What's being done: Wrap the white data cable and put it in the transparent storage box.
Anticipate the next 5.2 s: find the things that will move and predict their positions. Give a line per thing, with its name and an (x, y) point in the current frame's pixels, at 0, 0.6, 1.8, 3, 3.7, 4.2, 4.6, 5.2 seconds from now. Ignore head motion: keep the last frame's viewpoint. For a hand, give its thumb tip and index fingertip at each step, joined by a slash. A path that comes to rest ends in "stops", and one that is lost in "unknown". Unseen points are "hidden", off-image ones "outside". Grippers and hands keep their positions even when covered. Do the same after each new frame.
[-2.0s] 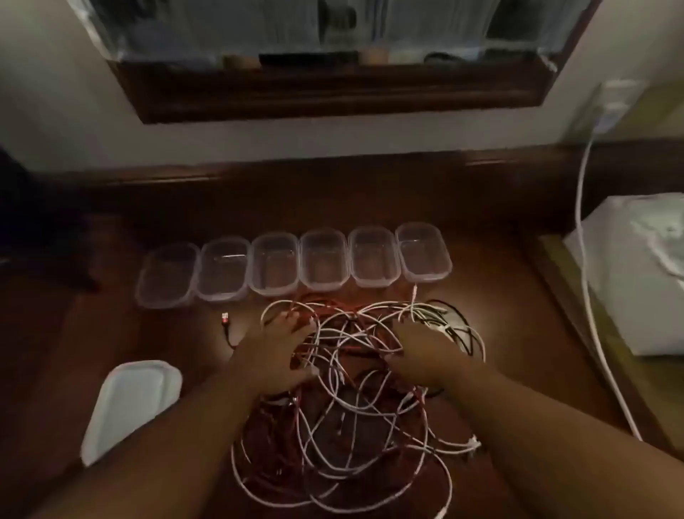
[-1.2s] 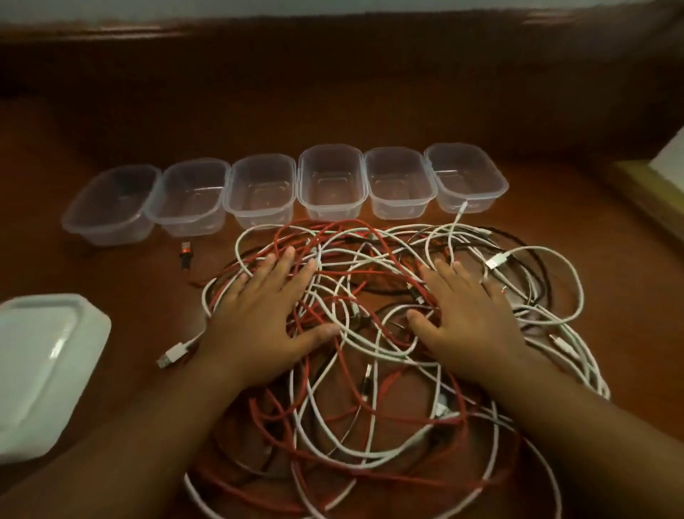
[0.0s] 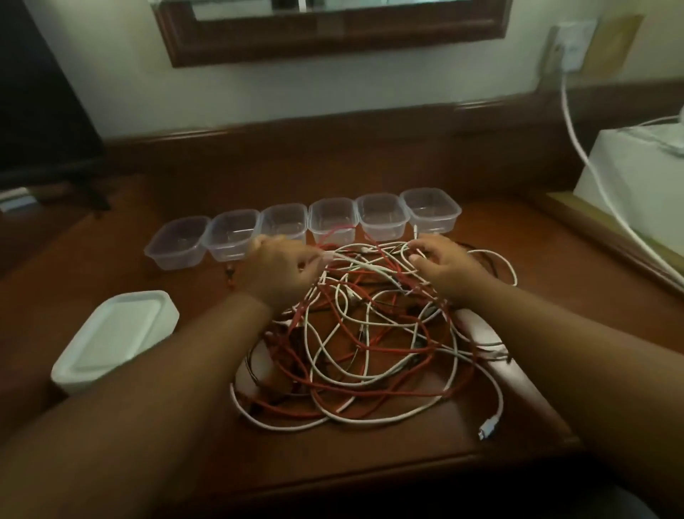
white data cable: (369, 260) (390, 137) (348, 175) (364, 169) (419, 129) (371, 150) (364, 176) (395, 170)
left hand: (328, 253)/(324, 256) (346, 169)/(343, 186) (342, 150)/(339, 139) (350, 210)/(350, 199) (350, 227)/(346, 247) (319, 176)/(324, 148) (345, 129)/(361, 109) (347, 246)/(351, 240)
right hand: (410, 255)/(406, 243) (427, 148)/(412, 177) (331, 225)/(338, 217) (339, 207)/(362, 206) (391, 123)/(376, 143) (328, 205)/(354, 181) (322, 226)/(324, 215) (365, 192)/(358, 194)

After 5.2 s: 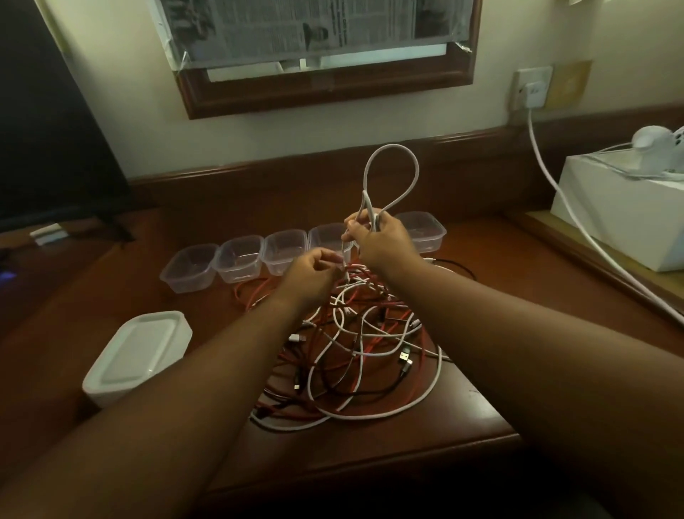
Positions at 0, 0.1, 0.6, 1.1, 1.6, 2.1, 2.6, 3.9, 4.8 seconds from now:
white data cable: (377, 201) (381, 203) (438, 171) (439, 164) (391, 205) (439, 184) (394, 225) (342, 270) (359, 274)
left hand: (340, 266)/(343, 261) (343, 278)/(345, 271) (370, 277)/(366, 256) (389, 236)/(389, 236) (398, 234)/(393, 238) (363, 239)/(359, 261) (338, 229)/(348, 247) (320, 212)/(351, 203) (343, 257)/(346, 265)
right hand: (353, 220)/(347, 222) (358, 221)/(350, 221) (413, 166)/(396, 174) (415, 183)/(408, 194) (401, 228)/(402, 216) (417, 196)/(412, 198) (405, 268)/(409, 276) (322, 308)/(332, 340) (346, 252)/(371, 309)

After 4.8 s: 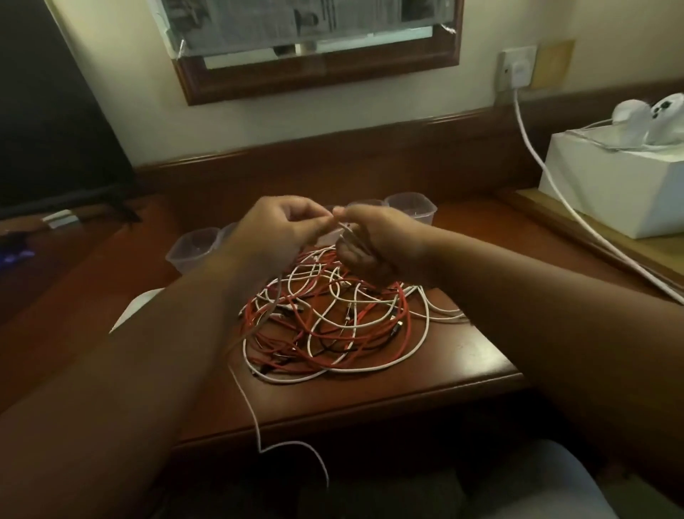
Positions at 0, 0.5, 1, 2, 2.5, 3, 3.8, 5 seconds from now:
white data cable: (346, 231) (353, 219) (346, 235) (359, 208) (336, 268) (378, 217) (367, 225) (324, 317)
left hand: (332, 218)/(335, 224) (349, 259)/(360, 259) (335, 224)/(335, 228) (340, 241)/(356, 238) (335, 259)/(337, 262) (366, 278)/(383, 275) (365, 261)/(382, 250) (323, 321)/(328, 327)
right hand: (334, 213)/(355, 258) (326, 228)/(358, 257) (351, 180)/(356, 249) (404, 145)/(368, 176) (328, 235)/(348, 293) (382, 160)/(362, 205) (373, 159)/(351, 205) (323, 308)/(338, 332)

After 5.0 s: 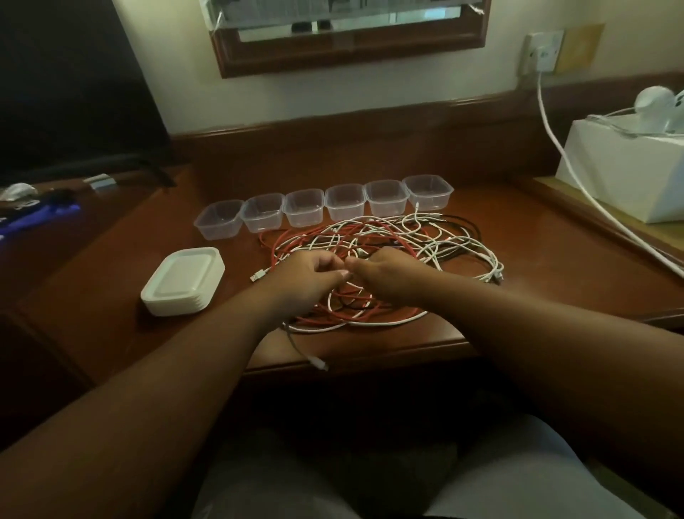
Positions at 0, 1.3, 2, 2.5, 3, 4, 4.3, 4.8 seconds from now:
white data cable: (348, 268) (366, 189) (369, 186) (370, 197) (374, 193) (375, 183) (375, 186) (369, 193)
left hand: (347, 272)/(351, 277) (359, 156)/(373, 175) (351, 192)/(363, 192) (367, 198)/(368, 192) (356, 207)/(362, 197) (369, 203)/(369, 200) (369, 201)/(363, 197) (371, 210)/(366, 196)
right hand: (347, 260)/(362, 280) (368, 168)/(366, 182) (379, 181)/(375, 199) (377, 192)/(377, 204) (380, 187)/(385, 198) (387, 179)/(380, 192) (386, 183)/(383, 196) (381, 189)/(374, 206)

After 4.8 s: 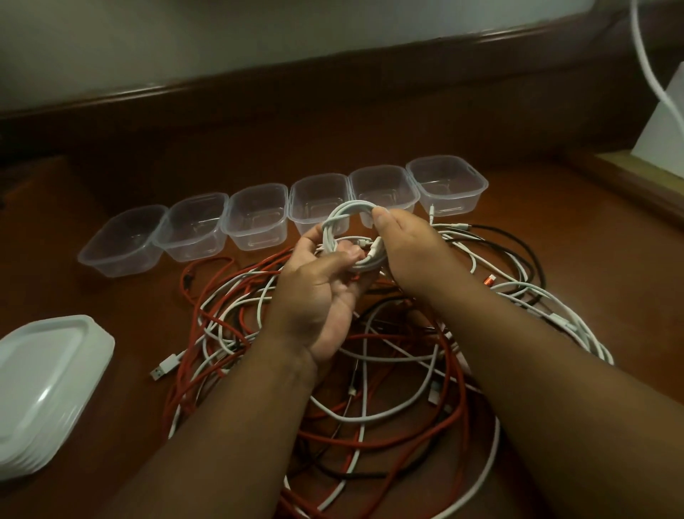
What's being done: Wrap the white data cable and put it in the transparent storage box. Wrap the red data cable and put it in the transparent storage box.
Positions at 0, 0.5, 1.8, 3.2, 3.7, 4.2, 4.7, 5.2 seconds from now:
white data cable: (354, 235) (352, 225) (317, 199) (302, 226) stops
red data cable: hidden hidden hidden (294, 101) (306, 74) outside (317, 128) (287, 136)
left hand: (359, 251)/(350, 218) (369, 245)/(328, 194) (303, 217)/(304, 211) (231, 108)/(244, 98) outside (256, 206)/(269, 233) (282, 74)/(304, 8) (248, 46)/(265, 3)
right hand: (376, 205)/(365, 236) (378, 204)/(364, 226) (331, 183)/(337, 189) (223, 309)/(251, 280) (291, 140)/(261, 203) outside/(360, 40) (236, 246)/(242, 248) (229, 223)/(223, 202)

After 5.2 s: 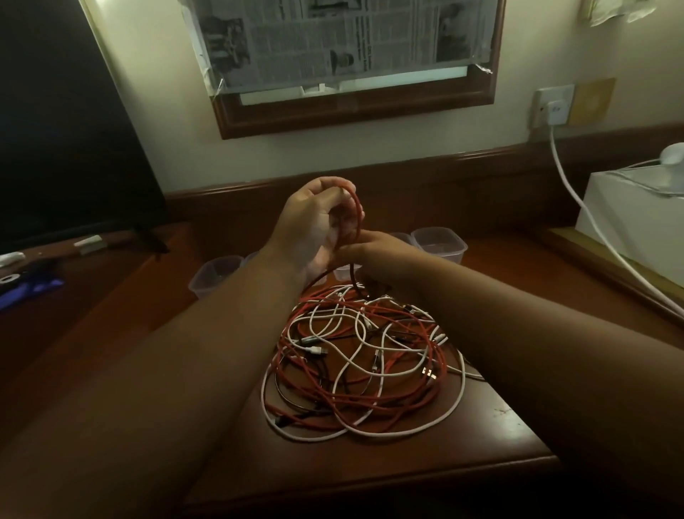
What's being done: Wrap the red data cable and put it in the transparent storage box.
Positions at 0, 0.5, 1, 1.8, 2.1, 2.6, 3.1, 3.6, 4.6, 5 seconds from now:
red data cable: (356, 225) (385, 229) (420, 235) (433, 220) (445, 202) (401, 216) (399, 218) (452, 179) (452, 176) (366, 222)
left hand: (345, 196)/(355, 187) (365, 237)/(367, 234) (348, 279)/(345, 285) (381, 245)/(377, 235) (414, 291)/(410, 282) (370, 218)/(374, 232) (377, 192)/(386, 211) (362, 298)/(360, 319) (343, 257)/(332, 278) (354, 226)/(355, 212)
right hand: (329, 258)/(323, 250) (368, 234)/(355, 239) (407, 236)/(401, 246) (404, 227)/(398, 248) (421, 192)/(416, 220) (396, 234)/(400, 252) (374, 256)/(379, 266) (429, 171)/(412, 189) (433, 169)/(409, 179) (352, 275)/(367, 241)

